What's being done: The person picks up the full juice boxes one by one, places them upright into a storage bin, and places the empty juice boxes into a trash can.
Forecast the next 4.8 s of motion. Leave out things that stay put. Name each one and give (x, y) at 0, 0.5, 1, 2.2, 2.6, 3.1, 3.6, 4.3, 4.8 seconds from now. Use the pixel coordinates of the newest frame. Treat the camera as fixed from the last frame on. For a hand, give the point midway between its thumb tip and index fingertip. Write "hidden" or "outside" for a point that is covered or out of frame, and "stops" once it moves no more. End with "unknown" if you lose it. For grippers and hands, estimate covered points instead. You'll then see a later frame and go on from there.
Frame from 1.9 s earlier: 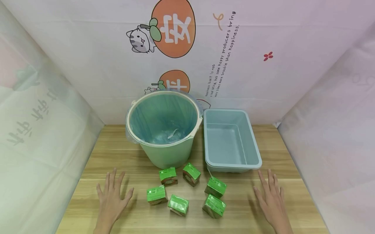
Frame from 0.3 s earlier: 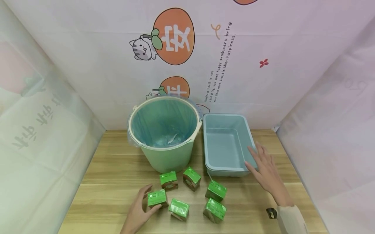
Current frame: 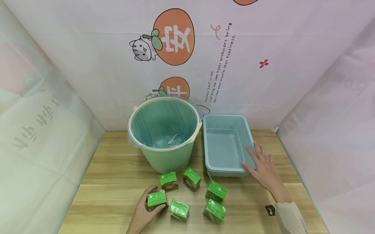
green juice box: (157, 200) (157, 200) (156, 200) (159, 186) (176, 178) (204, 164) (231, 155) (236, 151) (237, 156)
left hand: (164, 195) (164, 199) (163, 200) (165, 182) (183, 176) (211, 162) (237, 151) (243, 147) (243, 154)

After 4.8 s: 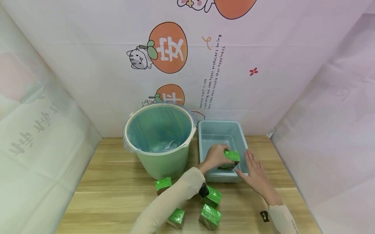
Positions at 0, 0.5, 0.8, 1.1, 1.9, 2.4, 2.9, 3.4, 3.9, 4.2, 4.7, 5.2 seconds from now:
green juice box: (231, 160) (234, 164) (235, 166) (235, 167) (232, 167) stops
left hand: (236, 158) (238, 163) (239, 166) (238, 166) (235, 163) (227, 157) (204, 165) (188, 180) (186, 187) (181, 185) (172, 183) (168, 184)

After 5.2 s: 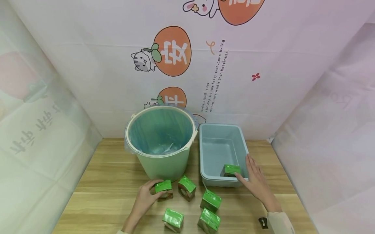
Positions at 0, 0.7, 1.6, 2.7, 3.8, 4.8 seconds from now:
green juice box: (164, 189) (166, 187) (174, 178) (199, 176) (222, 160) (220, 166)
left hand: (168, 187) (170, 182) (179, 172) (204, 169) (227, 152) (226, 162)

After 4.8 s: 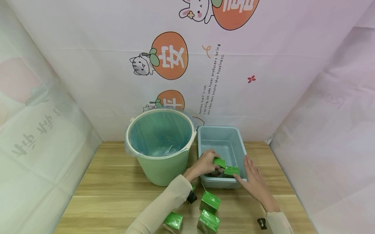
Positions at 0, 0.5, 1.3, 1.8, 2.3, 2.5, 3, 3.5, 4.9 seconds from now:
green juice box: (193, 189) (193, 189) (193, 189) (193, 189) (193, 189) (193, 189) (193, 189) (193, 189) (186, 190)
left hand: (224, 163) (223, 169) (217, 172) (220, 168) (220, 165) (219, 162) (209, 164) (200, 175) (190, 184)

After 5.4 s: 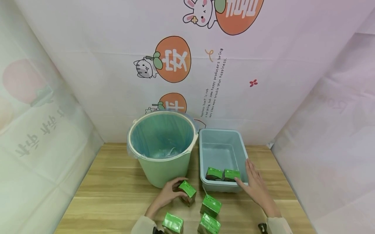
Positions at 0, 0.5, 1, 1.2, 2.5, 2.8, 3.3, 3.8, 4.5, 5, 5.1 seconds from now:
green juice box: (187, 192) (187, 193) (188, 195) (188, 194) (203, 182) (209, 178) (218, 170) (222, 162) (222, 156) (221, 158) (221, 159)
left hand: (191, 186) (190, 188) (192, 189) (193, 188) (208, 176) (215, 173) (223, 164) (227, 156) (226, 150) stops

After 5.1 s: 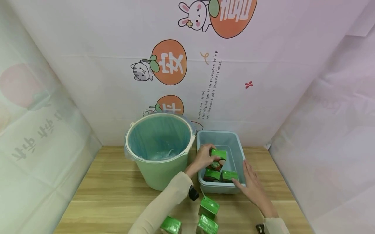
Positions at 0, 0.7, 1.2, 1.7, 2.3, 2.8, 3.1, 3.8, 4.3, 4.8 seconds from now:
green juice box: (218, 160) (216, 164) (216, 166) (215, 166) stops
left hand: (223, 154) (219, 161) (218, 164) (217, 159) (219, 159) (219, 155) (218, 156) (200, 174) (193, 193) (191, 207)

